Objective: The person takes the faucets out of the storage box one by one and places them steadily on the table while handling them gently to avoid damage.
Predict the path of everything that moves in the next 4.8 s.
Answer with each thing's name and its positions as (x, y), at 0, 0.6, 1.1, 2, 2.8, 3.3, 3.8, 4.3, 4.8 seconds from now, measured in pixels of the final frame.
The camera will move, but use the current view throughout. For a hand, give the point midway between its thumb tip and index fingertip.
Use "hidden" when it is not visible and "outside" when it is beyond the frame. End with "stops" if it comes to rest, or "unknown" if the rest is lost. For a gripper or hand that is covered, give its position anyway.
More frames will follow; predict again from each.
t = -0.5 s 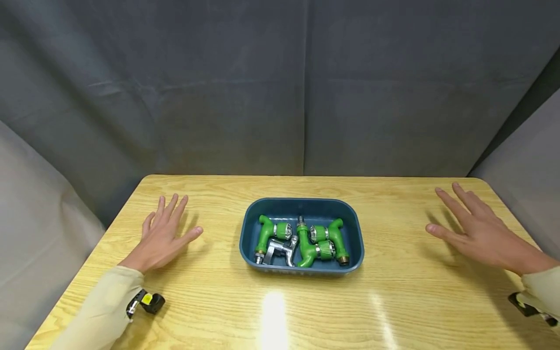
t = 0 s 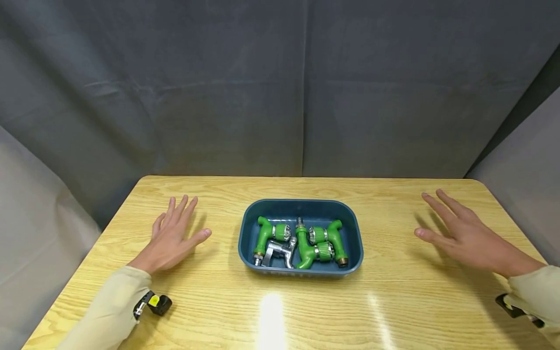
right hand: (427, 211) (417, 212) (411, 214) (393, 217) (381, 221) (374, 221) (365, 220) (357, 221) (355, 221)

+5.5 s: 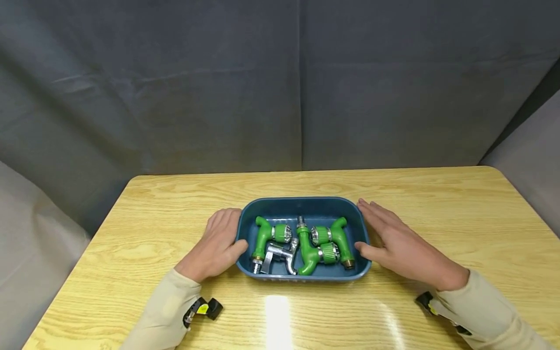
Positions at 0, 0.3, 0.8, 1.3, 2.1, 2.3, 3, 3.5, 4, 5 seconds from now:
green faucet with chrome-capped knob: (338, 235) (338, 235) (338, 235) (338, 235) (338, 235) (338, 235) (338, 235) (338, 235) (338, 235) (320, 237)
right hand: (361, 221) (362, 222) (362, 224) (362, 223) (359, 220) (360, 219) (345, 226) (335, 230) stops

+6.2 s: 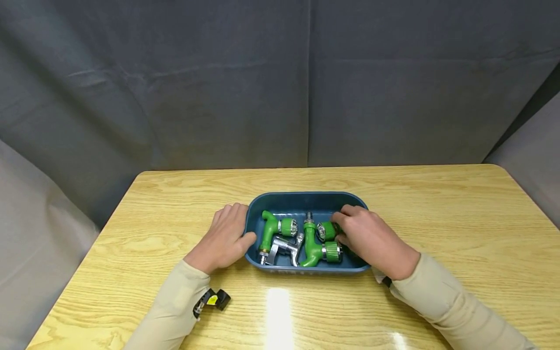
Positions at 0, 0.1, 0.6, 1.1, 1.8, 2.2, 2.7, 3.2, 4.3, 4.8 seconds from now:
green faucet with chrome-capped knob: (330, 230) (330, 230) (330, 230) (329, 231) (329, 232) (329, 231) (330, 228) (329, 226) (330, 221) (330, 217)
right hand: (341, 231) (341, 231) (344, 231) (344, 232) (347, 230) (347, 231) (345, 229) (342, 224) (340, 218) (340, 214)

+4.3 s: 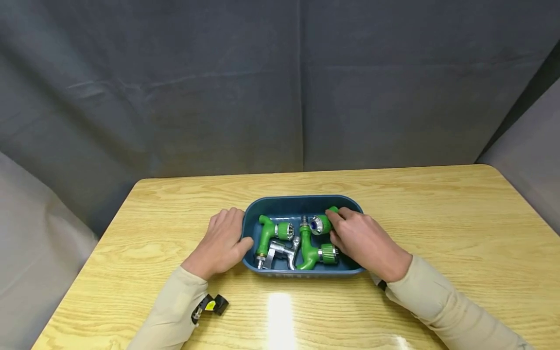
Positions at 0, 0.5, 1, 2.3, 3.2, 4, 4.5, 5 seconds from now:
green faucet with chrome-capped knob: (326, 224) (325, 220) (328, 222) (329, 221) (328, 218) (345, 209) (351, 211) (358, 210)
right hand: (336, 220) (335, 217) (338, 219) (337, 230) (338, 228) (350, 223) (358, 223) (365, 223)

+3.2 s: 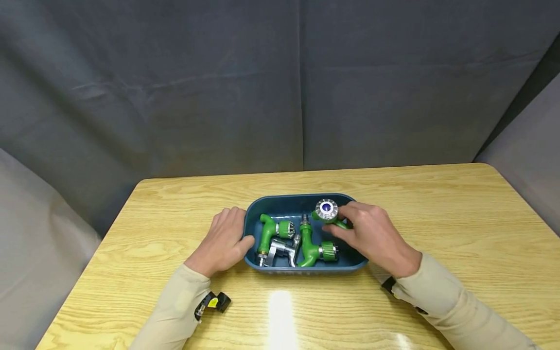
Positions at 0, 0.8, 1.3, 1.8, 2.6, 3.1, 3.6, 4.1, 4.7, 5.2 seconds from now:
green faucet with chrome-capped knob: (328, 217) (344, 208) (350, 209) (357, 208) (368, 204) (374, 201) (380, 197) (380, 198) (377, 205) (374, 212)
right hand: (337, 226) (349, 221) (357, 221) (364, 221) (375, 217) (380, 215) (383, 211) (383, 209) (380, 216) (379, 221)

